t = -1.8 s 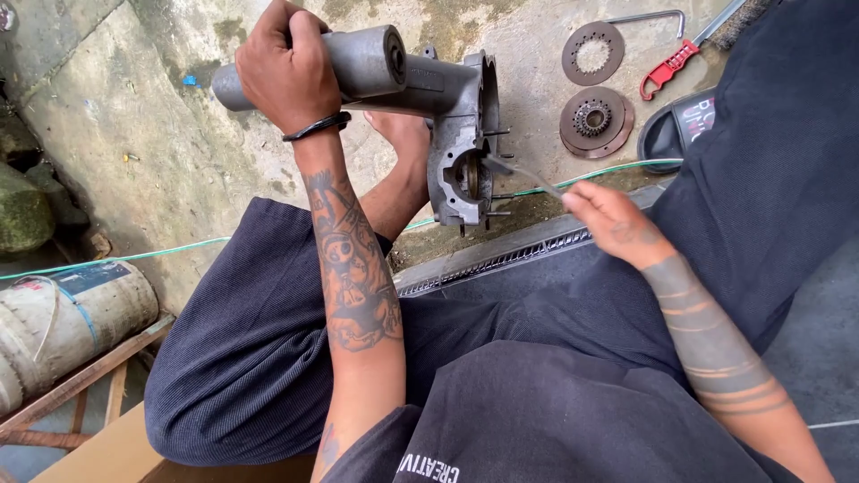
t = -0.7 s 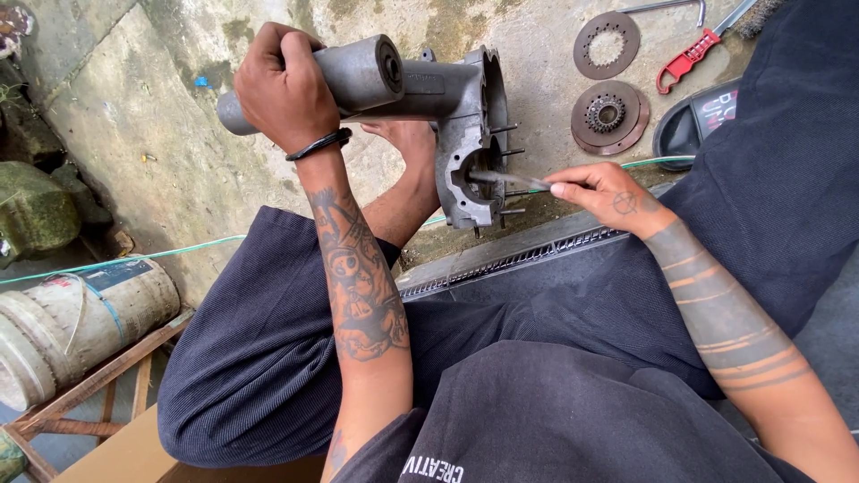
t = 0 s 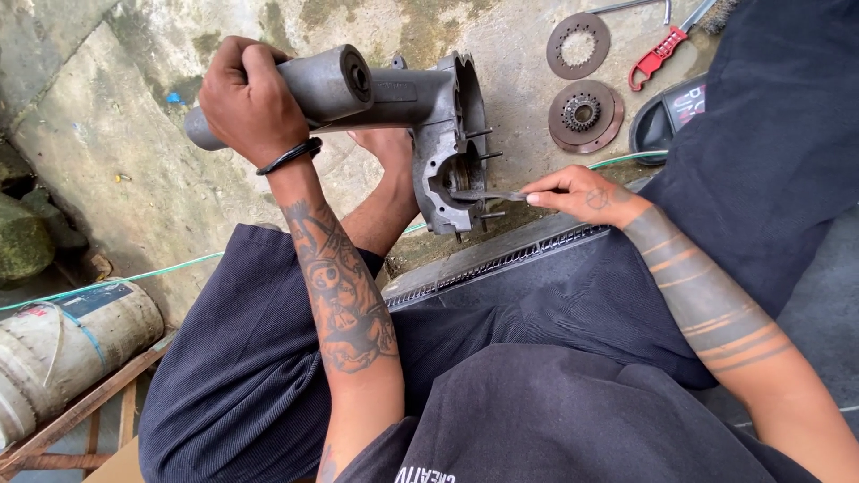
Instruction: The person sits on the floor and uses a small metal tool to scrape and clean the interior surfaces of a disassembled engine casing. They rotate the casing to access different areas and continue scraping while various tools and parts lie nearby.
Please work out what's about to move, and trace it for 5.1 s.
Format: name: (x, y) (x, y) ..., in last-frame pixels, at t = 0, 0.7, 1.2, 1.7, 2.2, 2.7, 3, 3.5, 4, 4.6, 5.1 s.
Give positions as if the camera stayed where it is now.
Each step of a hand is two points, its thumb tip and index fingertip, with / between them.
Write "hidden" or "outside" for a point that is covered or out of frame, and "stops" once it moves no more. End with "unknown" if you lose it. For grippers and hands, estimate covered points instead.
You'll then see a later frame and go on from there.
small dark-handled scraping tool: (502, 195) (533, 163) (524, 167) (510, 178) (508, 183) (510, 179) (510, 179) (515, 172) (517, 149) (515, 154) (510, 177)
right hand: (528, 201)/(519, 194) (551, 160)/(549, 158) (539, 165)/(541, 163) (520, 176)/(522, 171) (524, 181)/(525, 182) (522, 181)/(532, 177) (520, 180)/(528, 174) (521, 176)/(531, 166) (529, 150)/(541, 139) (528, 155)/(541, 151) (523, 180)/(528, 176)

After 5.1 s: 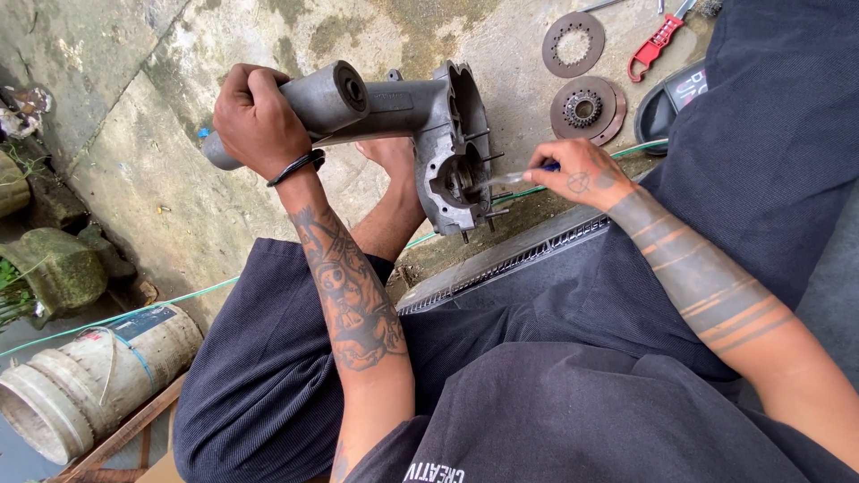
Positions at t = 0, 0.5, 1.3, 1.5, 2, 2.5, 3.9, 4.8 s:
small dark-handled scraping tool: (511, 177) (520, 159) (510, 174) (514, 165) (517, 168) (512, 175) (518, 195) (506, 161)
right hand: (524, 179)/(529, 174) (530, 158)/(541, 155) (517, 182)/(530, 168) (525, 165)/(537, 160) (528, 161)/(541, 168) (527, 176)/(535, 176) (542, 192)/(553, 207) (529, 161)/(533, 149)

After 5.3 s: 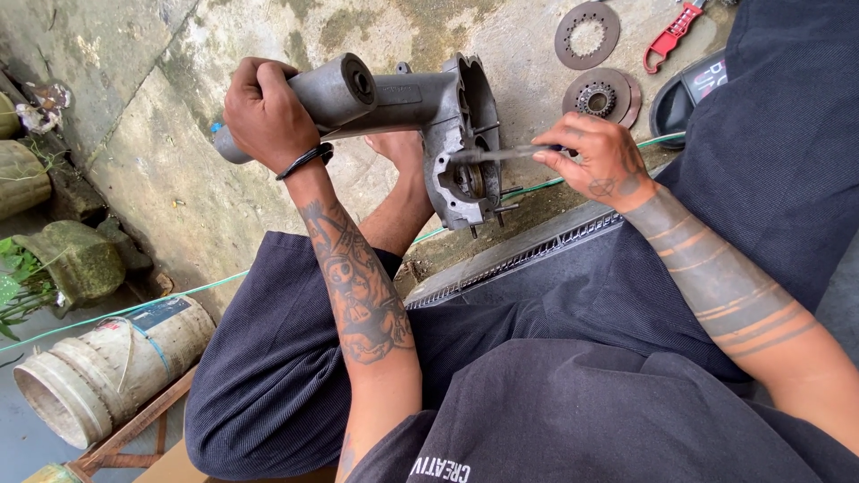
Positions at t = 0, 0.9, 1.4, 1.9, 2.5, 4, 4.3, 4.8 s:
gray metal engine casing: (434, 103) (434, 104) (434, 104) (433, 104) (429, 103) (405, 122) (405, 131) (407, 124)
small dark-handled scraping tool: (509, 153) (519, 138) (519, 131) (522, 128) (496, 145) (549, 228) (506, 227) (531, 238)
left hand: (266, 75)/(297, 80) (267, 75)/(298, 81) (265, 75)/(297, 80) (265, 77)/(296, 85) (266, 75)/(294, 83) (278, 54)/(284, 86) (276, 63)/(294, 84) (288, 52)/(310, 80)
right hand: (534, 155)/(534, 139) (540, 140)/(537, 129) (541, 136)/(539, 125) (544, 133)/(542, 122) (524, 156)/(521, 135) (574, 257)/(568, 239) (530, 251)/(526, 237) (542, 259)/(536, 236)

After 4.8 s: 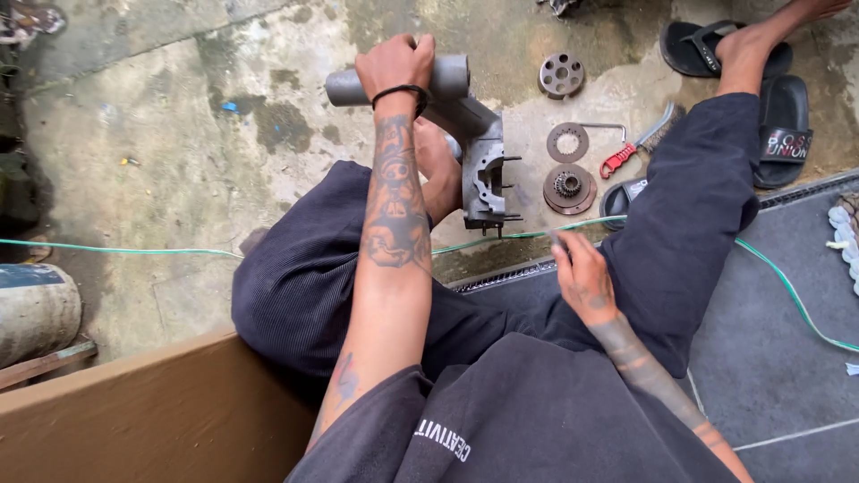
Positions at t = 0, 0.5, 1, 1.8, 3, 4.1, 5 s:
gray metal engine casing: (475, 126) (469, 127) (489, 111) (499, 94) (469, 117) (452, 131) (449, 128)
small dark-handled scraping tool: (550, 231) (552, 224) (544, 219) (544, 225) (562, 190) (500, 208) (505, 189)
left hand: (422, 39)/(417, 68) (405, 34)/(395, 82) outside/(421, 32) (520, 4)/(466, 16) (448, 49)/(429, 52) (400, 80)/(381, 96) (375, 60)/(359, 95)
right hand: (557, 247)/(552, 232) (567, 251)/(564, 236) (563, 243)/(556, 227) (555, 254)/(548, 249) (571, 189)/(558, 192) (515, 200)/(522, 214) (526, 195)/(524, 195)

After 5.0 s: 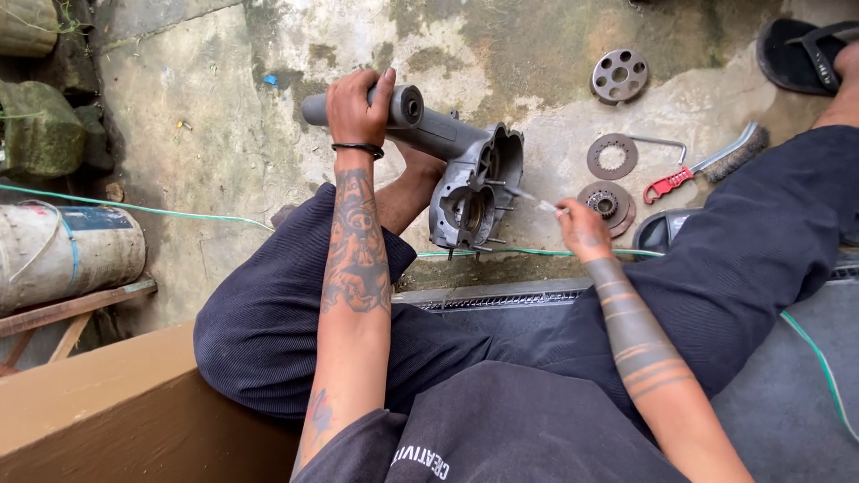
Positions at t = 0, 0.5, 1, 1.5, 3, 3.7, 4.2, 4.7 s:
small dark-handled scraping tool: (534, 200) (518, 229) (519, 225) (527, 217) (524, 215) (522, 213) (523, 209) (529, 200)
right hand: (556, 210)/(555, 208) (536, 227)/(529, 234) (530, 230)/(529, 229) (536, 222)/(533, 221) (531, 215)/(528, 216) (533, 216)/(531, 216) (533, 215)/(529, 214) (536, 204)/(538, 206)

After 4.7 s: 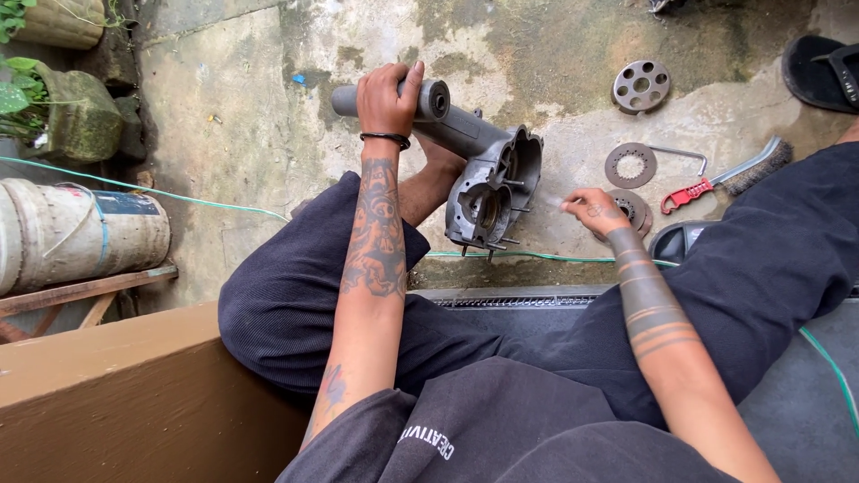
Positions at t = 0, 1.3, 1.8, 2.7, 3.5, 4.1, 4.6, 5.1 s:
gray metal engine casing: (485, 141) (489, 143) (492, 139) (490, 143) (485, 141) (497, 143) (505, 142) (514, 141)
small dark-handled scraping tool: (553, 203) (546, 187) (541, 168) (533, 222) (557, 219) (543, 247) (551, 216) (569, 210)
right hand: (559, 207)/(562, 208) (556, 195)/(548, 191) (555, 181)/(544, 176) (550, 217)/(535, 217) (581, 230)/(568, 223) (566, 250)/(555, 240) (582, 229)/(568, 215) (590, 223)/(578, 213)

